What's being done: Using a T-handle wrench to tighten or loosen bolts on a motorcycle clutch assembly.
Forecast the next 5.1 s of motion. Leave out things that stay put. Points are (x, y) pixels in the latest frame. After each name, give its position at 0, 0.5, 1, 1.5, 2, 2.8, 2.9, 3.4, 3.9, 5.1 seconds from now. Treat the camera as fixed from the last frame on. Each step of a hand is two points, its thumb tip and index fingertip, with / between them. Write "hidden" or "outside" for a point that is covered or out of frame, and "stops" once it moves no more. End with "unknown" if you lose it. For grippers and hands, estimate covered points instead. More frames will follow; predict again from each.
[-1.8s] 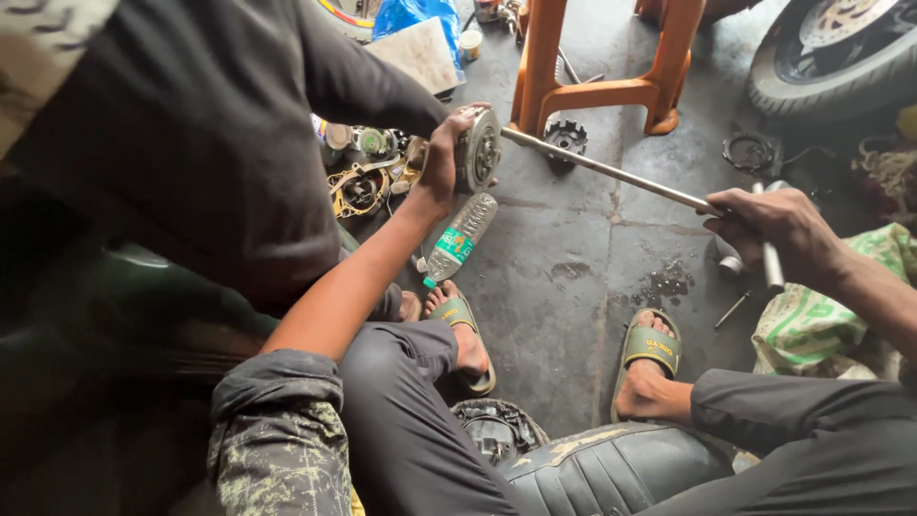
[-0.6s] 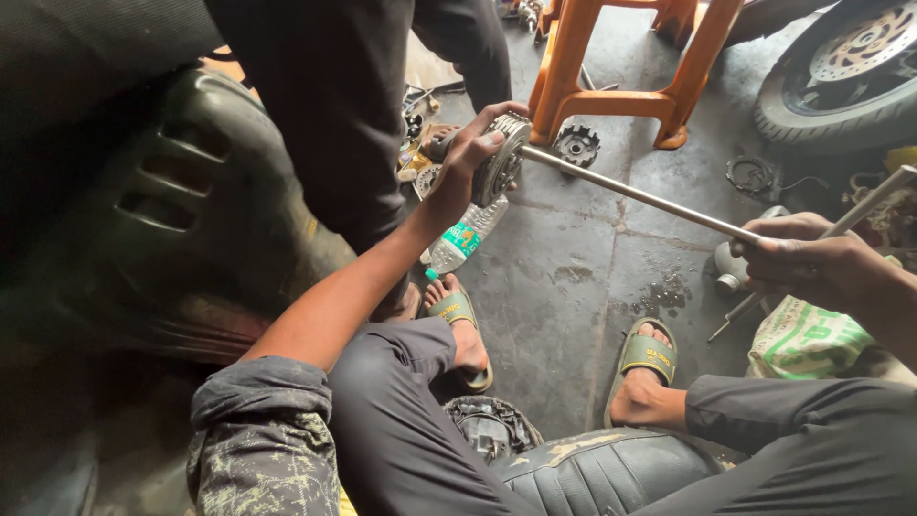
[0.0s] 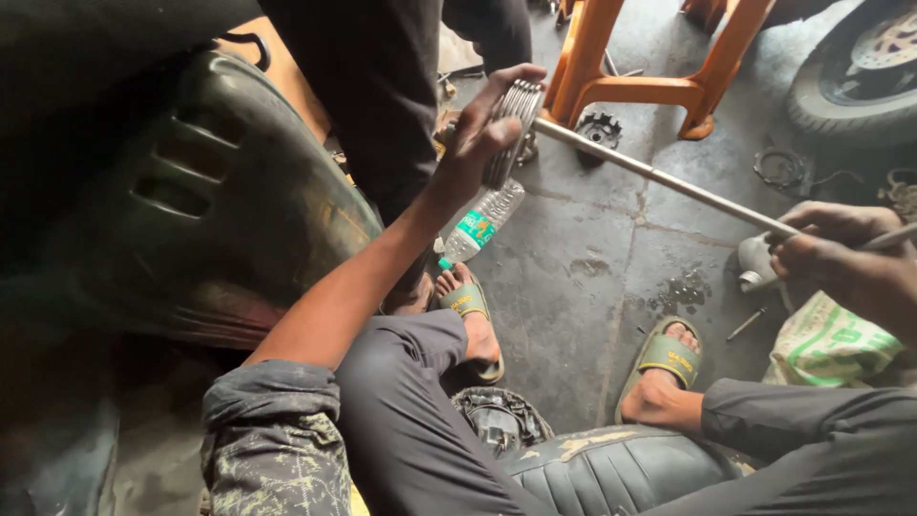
round metal clutch assembly: (514, 129) (525, 168) (515, 208) (526, 128) (534, 141) (533, 136) (534, 133) (532, 135) (529, 152) (506, 141)
steel T-handle wrench: (705, 195) (713, 220) (697, 237) (691, 195) (718, 197) (714, 203) (713, 203) (705, 220) (709, 211) (700, 179)
left hand: (512, 125)/(539, 75) (546, 156)/(558, 120) (534, 163)/(543, 178) (517, 83)/(531, 67) (528, 113)/(541, 82) (541, 141)/(554, 79) (542, 143)/(555, 79) (545, 157)/(556, 92) (537, 143)/(548, 105) (517, 126)/(522, 89)
right hand: (793, 242)/(776, 238) (796, 250)/(769, 251) (788, 266)/(767, 243) (764, 235)/(758, 220) (817, 253)/(796, 215) (814, 250)/(795, 227) (808, 250)/(788, 228) (793, 268)/(775, 252) (790, 255)/(782, 222) (813, 199)/(806, 203)

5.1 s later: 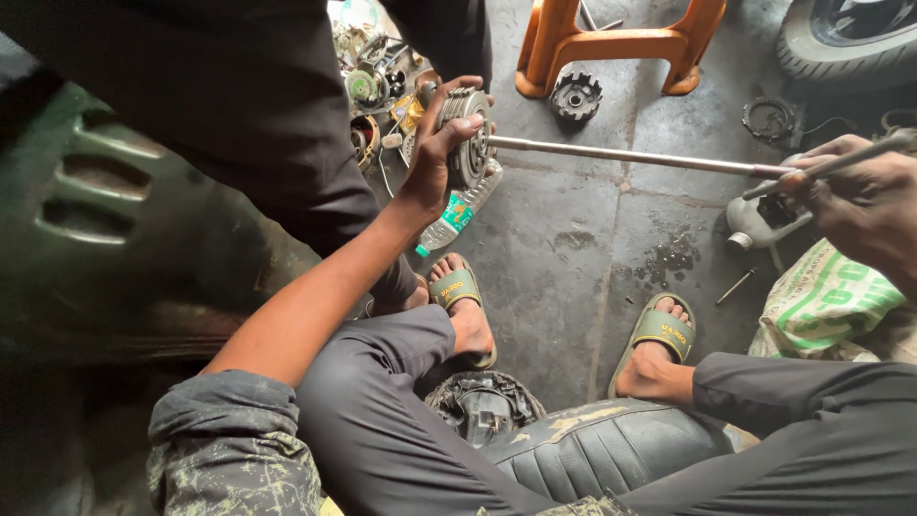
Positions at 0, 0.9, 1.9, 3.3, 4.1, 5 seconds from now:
round metal clutch assembly: (466, 139) (462, 144) (472, 162) (474, 155) (478, 169) (487, 172)
steel T-handle wrench: (673, 161) (662, 175) (654, 190) (672, 190) (669, 202) (686, 196)
left hand: (473, 123)/(478, 82) (456, 114)/(467, 94) (480, 140)/(485, 115) (475, 128)/(488, 105) (486, 135)/(500, 124) (502, 155)/(505, 128)
right hand: (789, 176)/(782, 179) (784, 203)/(785, 144) (744, 205)/(734, 185) (745, 234)/(736, 212) (746, 242)/(738, 210) (752, 231)/(751, 200)

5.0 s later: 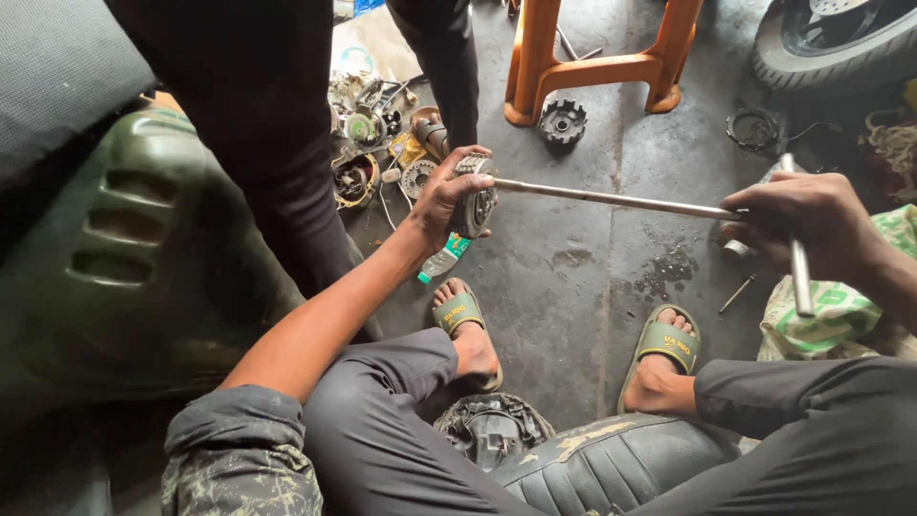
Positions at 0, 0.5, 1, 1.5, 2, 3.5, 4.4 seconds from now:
round metal clutch assembly: (474, 198) (462, 180) (465, 183) (466, 188) (466, 182) (449, 183) (433, 178)
steel T-handle wrench: (666, 206) (665, 196) (653, 200) (658, 210) (663, 189) (642, 168) (615, 176)
left hand: (487, 181)/(489, 155) (462, 143)/(469, 134) (461, 139)/(476, 132) (465, 147)/(482, 144) (480, 158)/(480, 140) (457, 152)/(457, 139) (430, 144)/(435, 141)
right hand: (732, 236)/(728, 206) (745, 227)/(744, 202) (735, 232)/(732, 203) (735, 238)/(730, 211) (747, 186)/(743, 167) (749, 160)/(751, 130) (723, 203)/(724, 155)

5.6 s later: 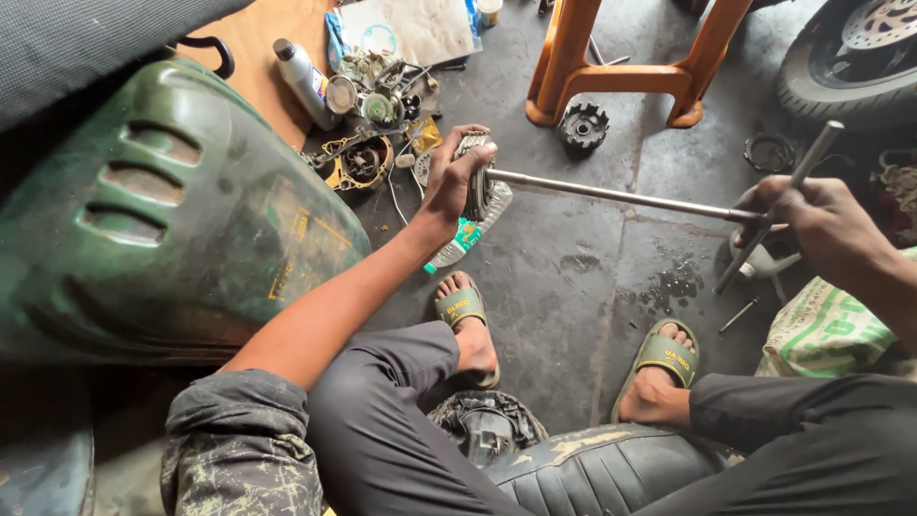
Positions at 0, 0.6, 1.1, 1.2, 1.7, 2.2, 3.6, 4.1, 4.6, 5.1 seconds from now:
round metal clutch assembly: (476, 176) (477, 175) (468, 172) (470, 173) (459, 162) (468, 167) (480, 169) (479, 170) (478, 174) (483, 181)
steel T-handle wrench: (659, 202) (654, 184) (648, 181) (648, 180) (636, 181) (642, 179) (654, 176) (673, 209) (673, 191) (677, 193)
left hand: (488, 147)/(489, 133) (474, 141)/(481, 133) (464, 136)/(470, 128) (465, 137)/(471, 128) (447, 126)/(453, 119) (461, 135)/(467, 122) (476, 143)/(483, 120) (475, 140)/(481, 124) (474, 134)/(481, 124) (483, 140)/(494, 139)
right hand: (767, 186)/(747, 206) (778, 180)/(784, 178) (759, 213)/(753, 176) (762, 212)/(751, 177) (744, 216)/(734, 193) (759, 206)/(743, 187) (766, 199)/(749, 201) (759, 210)/(742, 203) (778, 199)/(764, 188) (790, 212)/(775, 198)

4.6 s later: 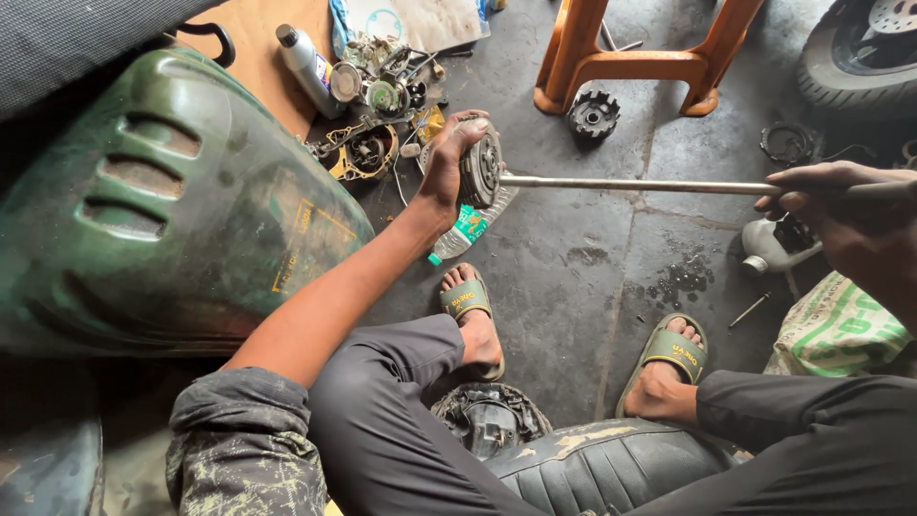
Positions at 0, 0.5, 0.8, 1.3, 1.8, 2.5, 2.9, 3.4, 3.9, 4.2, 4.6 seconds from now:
round metal clutch assembly: (481, 166) (486, 174) (488, 179) (494, 193) (477, 161) (468, 163) (469, 156) (469, 167) (475, 172) (476, 165) (461, 161)
steel T-handle wrench: (681, 186) (685, 188) (685, 196) (681, 212) (664, 190) (664, 186) (654, 194) (662, 182) (667, 193) (666, 189) (656, 183)
left hand: (478, 126)/(486, 116) (487, 132)/(498, 131) (488, 133)/(499, 135) (514, 167)/(518, 152) (489, 138)/(485, 116) (475, 133)/(475, 116) (480, 132)/(476, 110) (472, 134)/(474, 123) (483, 143)/(484, 125) (487, 143)/(487, 119) (472, 134)/(469, 115)
right hand: (790, 195)/(775, 184) (801, 209)/(786, 194) (792, 215)/(776, 205) (773, 217)/(775, 192) (776, 222)/(770, 130) (769, 205)/(764, 184) (765, 205)/(773, 183) (774, 214)/(773, 165) (779, 200)/(762, 182) (779, 187)/(766, 182) (788, 190)/(818, 129)

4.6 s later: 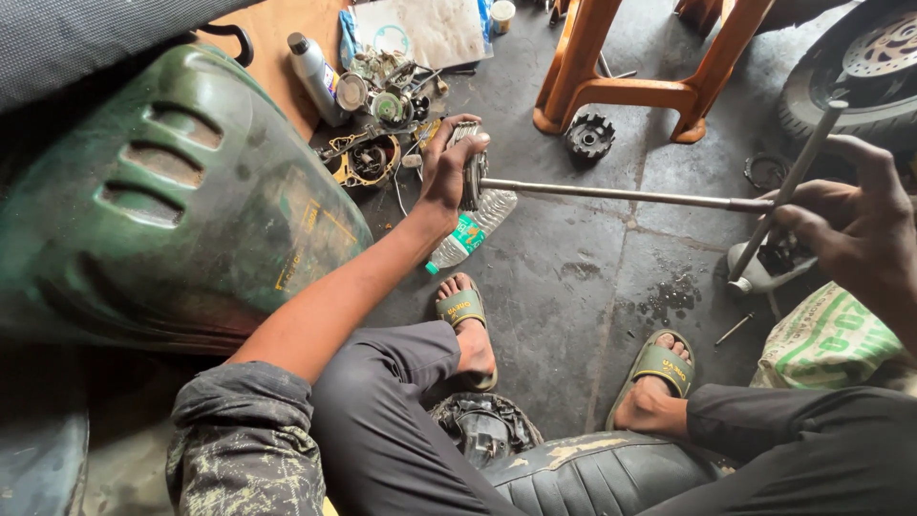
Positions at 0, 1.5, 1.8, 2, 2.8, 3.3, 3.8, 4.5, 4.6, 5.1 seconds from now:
round metal clutch assembly: (470, 168) (479, 172) (479, 172) (481, 172) (484, 182) (486, 185) (487, 183) (486, 179) stops
steel T-handle wrench: (659, 196) (668, 197) (662, 202) (664, 210) (676, 203) (676, 214) (676, 199) (673, 201) (674, 196) (671, 205)
left hand: (482, 142)/(480, 123) (488, 145)/(489, 126) (490, 148)/(488, 126) (491, 150)/(490, 128) (486, 140)/(493, 138) (490, 144)/(496, 143) (491, 143)/(498, 142) (491, 141)/(498, 138) (490, 139)/(497, 136) (491, 144)/(494, 130)
right hand: (787, 207)/(816, 150) (774, 209)/(770, 199) (770, 211)/(755, 225) (762, 226)/(743, 231) (786, 220)/(772, 207) (786, 246)/(770, 208) (802, 203)/(788, 205) (801, 203)/(810, 169) (790, 218)/(791, 179) (781, 216)/(779, 193)

